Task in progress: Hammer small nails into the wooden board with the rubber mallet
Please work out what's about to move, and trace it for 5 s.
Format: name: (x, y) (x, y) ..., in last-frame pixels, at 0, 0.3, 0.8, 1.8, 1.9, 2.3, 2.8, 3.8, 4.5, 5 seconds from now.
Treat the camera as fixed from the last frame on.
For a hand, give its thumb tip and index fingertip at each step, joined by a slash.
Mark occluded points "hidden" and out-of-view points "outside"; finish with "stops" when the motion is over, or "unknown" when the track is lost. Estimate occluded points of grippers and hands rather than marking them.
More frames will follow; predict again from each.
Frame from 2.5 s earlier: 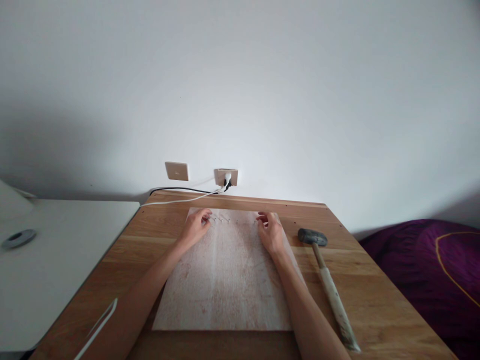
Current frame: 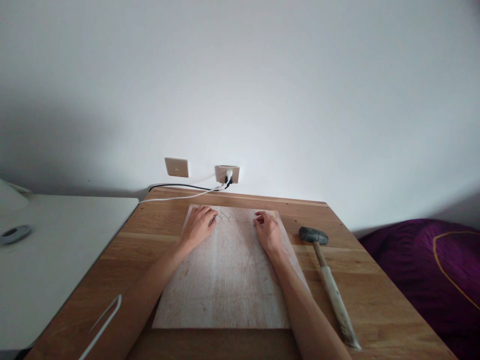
right hand: (257, 220)/(254, 216) (257, 220)/(253, 216) (257, 221)/(253, 216) (257, 220)/(253, 215) (258, 220)/(252, 216) (258, 220)/(252, 215) (246, 228)/(241, 225) (249, 221)/(246, 219) (247, 218)/(246, 222) (248, 219)/(243, 218)

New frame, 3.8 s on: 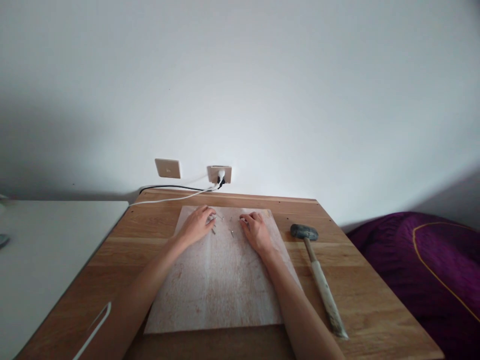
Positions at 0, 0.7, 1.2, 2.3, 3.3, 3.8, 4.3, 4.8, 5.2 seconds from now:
right hand: (243, 220)/(240, 219) (241, 217)/(240, 221) (242, 218)/(237, 218) (232, 224)/(228, 225) (232, 218)/(231, 219) (231, 224)/(228, 224) (221, 216)/(225, 218) (225, 216)/(221, 216) (225, 247)/(225, 239)

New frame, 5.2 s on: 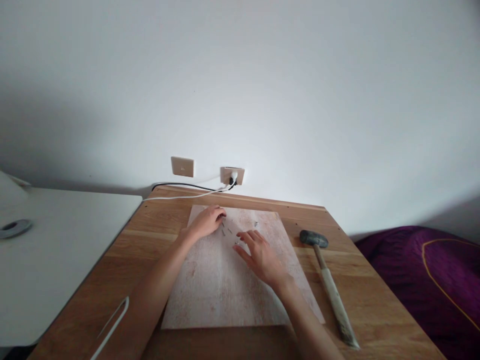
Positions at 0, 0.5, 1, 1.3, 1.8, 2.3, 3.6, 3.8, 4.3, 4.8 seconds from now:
rubber mallet: (326, 274) (326, 274) (307, 281) (281, 276) (253, 268) (154, 270) stops
pale wooden board: (236, 258) (236, 258) (236, 258) (236, 258) (236, 258) (238, 259) (156, 265) stops
left hand: (220, 217)/(226, 219) (222, 217)/(227, 219) (224, 250)/(231, 249) (254, 267)/(263, 264) (240, 248)/(242, 250) (209, 279)/(215, 267) (105, 286)/(111, 270) (122, 287)/(122, 275) (107, 286)/(109, 274) (72, 272)/(68, 268)
right hand: (237, 247)/(236, 240) (322, 273)/(320, 260) (303, 269)/(295, 267) (275, 267)/(271, 268) (253, 261)/(251, 258) (298, 282)/(293, 269) (225, 289)/(221, 275) (238, 282)/(233, 289) (242, 282)/(237, 283) (225, 298)/(219, 277)

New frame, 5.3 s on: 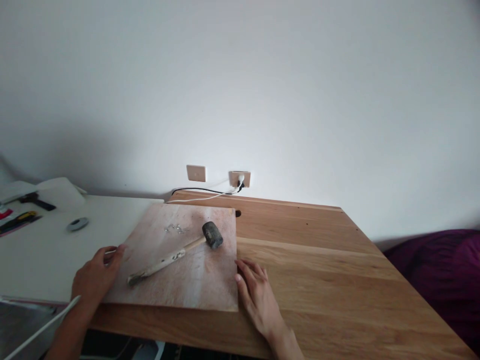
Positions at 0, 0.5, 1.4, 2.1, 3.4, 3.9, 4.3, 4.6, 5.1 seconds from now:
rubber mallet: (178, 255) (178, 255) (178, 255) (178, 255) (178, 255) (262, 263) (311, 237) (320, 247) (304, 249)
pale wooden board: (180, 252) (218, 255) (245, 261) (246, 261) (248, 262) (249, 262) (251, 260) (250, 251) (250, 247)
left hand: (122, 247)/(117, 253) (158, 250)/(157, 255) (188, 260)/(189, 259) (187, 260)/(188, 258) (220, 281)/(222, 260) (225, 280)/(231, 260) (231, 281)/(231, 253) (236, 269)/(233, 245) (235, 265)/(233, 241)
right hand: (238, 277)/(233, 263) (285, 266)/(275, 264) (318, 268)/(312, 271) (317, 269)/(312, 271) (283, 264)/(278, 258) (276, 245)/(282, 254) (315, 209)/(315, 218) (298, 219)/(298, 223) (284, 228)/(283, 226)

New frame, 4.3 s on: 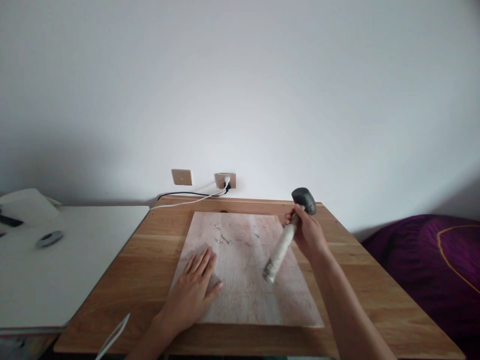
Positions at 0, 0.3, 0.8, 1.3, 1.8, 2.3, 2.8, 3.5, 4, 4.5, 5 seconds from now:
rubber mallet: (289, 231) (300, 240) (288, 245) (292, 217) (300, 225) (297, 228) (309, 223) (314, 225) (310, 227) stops
pale wooden board: (238, 260) (237, 250) (237, 247) (235, 252) stops
left hand: (219, 283)/(218, 255) (224, 270)/(220, 246) (223, 267)/(220, 243) (249, 222)/(250, 219) (246, 221)/(246, 222) (259, 209)/(263, 211) (259, 215)/(264, 217) (260, 216)/(264, 217) (260, 216)/(264, 215) (261, 216)/(264, 216) (264, 217)/(264, 217)
right hand: (294, 204)/(294, 213) (281, 216)/(281, 220) (269, 226)/(269, 224) (271, 204)/(272, 209) (275, 210)/(276, 218) (274, 213)/(275, 218) (283, 205)/(285, 214) (286, 207)/(288, 214) (284, 210)/(285, 217) stops

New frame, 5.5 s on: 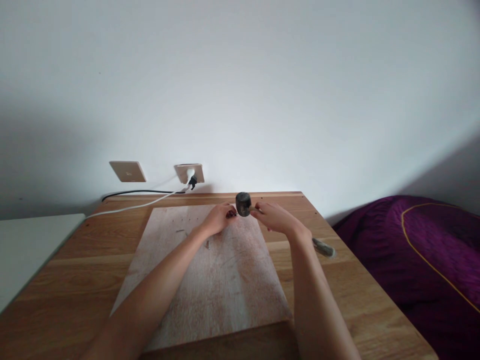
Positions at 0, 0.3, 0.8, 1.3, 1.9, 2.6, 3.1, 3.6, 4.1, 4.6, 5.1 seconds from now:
rubber mallet: (281, 225) (281, 225) (271, 227) (263, 230) (278, 253) (259, 248) (260, 251) (252, 253) (263, 248) (265, 244) (261, 238)
left hand: (235, 218)/(236, 217) (234, 217)/(236, 217) (233, 218)/(236, 218) (233, 218)/(236, 219) (233, 218)/(236, 218) (234, 219)/(236, 218) (234, 218)/(236, 217) (236, 221)/(235, 211) (235, 218)/(238, 216) (237, 219)/(235, 214) (239, 223)/(236, 206)
right hand: (252, 212)/(254, 219) (253, 209)/(255, 216) (257, 212)/(259, 214) (252, 224)/(255, 226) (263, 256)/(275, 267) (251, 255)/(264, 265) (254, 247)/(259, 259) (247, 250)/(255, 264) (256, 247)/(261, 259) (256, 243)/(260, 256) (253, 240)/(256, 251)

